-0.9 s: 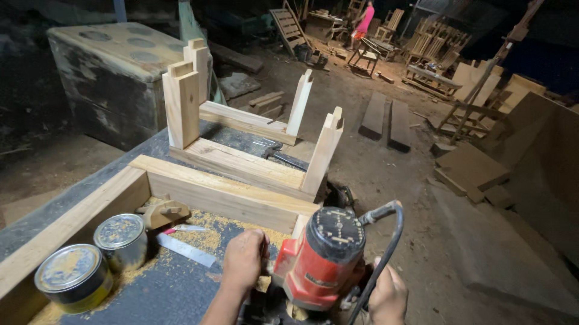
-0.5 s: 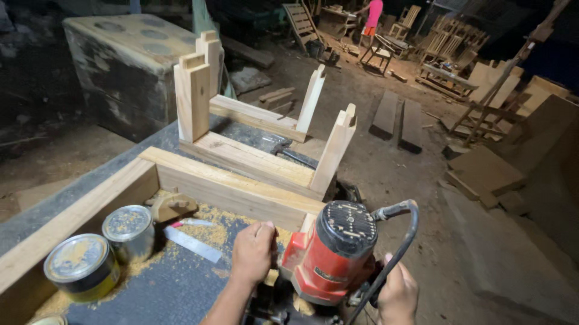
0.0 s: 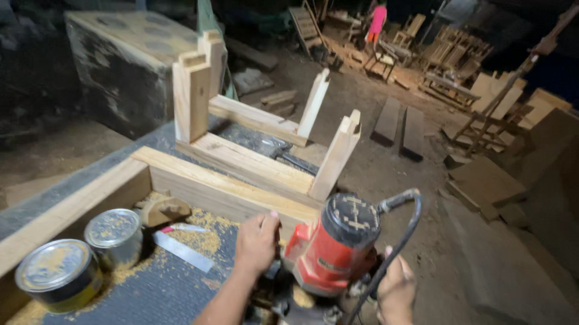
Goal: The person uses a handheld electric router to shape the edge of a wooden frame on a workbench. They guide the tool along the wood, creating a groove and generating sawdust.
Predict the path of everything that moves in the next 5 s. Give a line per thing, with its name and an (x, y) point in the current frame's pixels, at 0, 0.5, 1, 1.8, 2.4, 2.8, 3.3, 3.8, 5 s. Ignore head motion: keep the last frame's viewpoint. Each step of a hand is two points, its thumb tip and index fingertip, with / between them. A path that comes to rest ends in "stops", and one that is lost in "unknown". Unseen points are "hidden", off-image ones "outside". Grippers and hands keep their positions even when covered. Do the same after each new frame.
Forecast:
red and black electric router: (333, 249) (331, 247) (336, 246) (329, 252) (330, 253) (327, 254) (327, 261) (323, 272) (332, 261)
left hand: (274, 215)/(278, 235) (273, 210)/(279, 230) (272, 211)/(278, 231) (276, 213)/(277, 238) (276, 212)/(277, 236) (273, 215)/(275, 240) (271, 223)/(274, 248) (265, 233)/(269, 258) (270, 219)/(274, 245)
right hand: (392, 253)/(380, 267) (389, 246)/(377, 261) (391, 250)/(379, 261) (384, 252)/(373, 256) (385, 255)/(377, 253) (383, 254)/(371, 258) (383, 259)/(369, 265) (383, 269)/(371, 269) (389, 258)/(380, 270)

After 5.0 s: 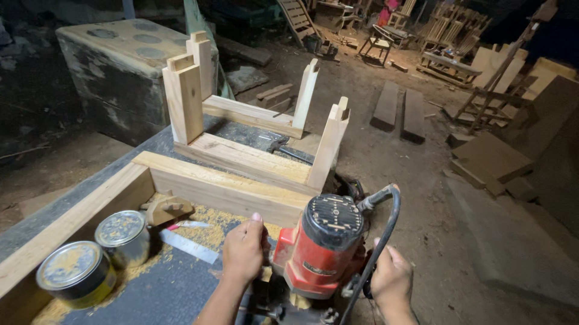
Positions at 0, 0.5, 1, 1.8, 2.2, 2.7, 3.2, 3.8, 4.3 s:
red and black electric router: (322, 252) (322, 239) (322, 240) (321, 245) (323, 239) (322, 238) (320, 246) (319, 250) (315, 262)
left hand: (257, 216)/(264, 241) (261, 208)/(268, 230) (260, 208)/(268, 230) (261, 206)/(268, 231) (261, 203)/(268, 225) (259, 203)/(269, 227) (261, 211)/(269, 233) (261, 212)/(267, 236) (254, 228)/(261, 252)
right hand: (379, 244)/(372, 257) (376, 232)/(369, 248) (374, 232)/(367, 247) (380, 236)/(368, 250) (379, 234)/(368, 247) (379, 234)/(367, 245) (376, 243)/(367, 246) (373, 251)/(370, 244) (372, 261)/(364, 259)

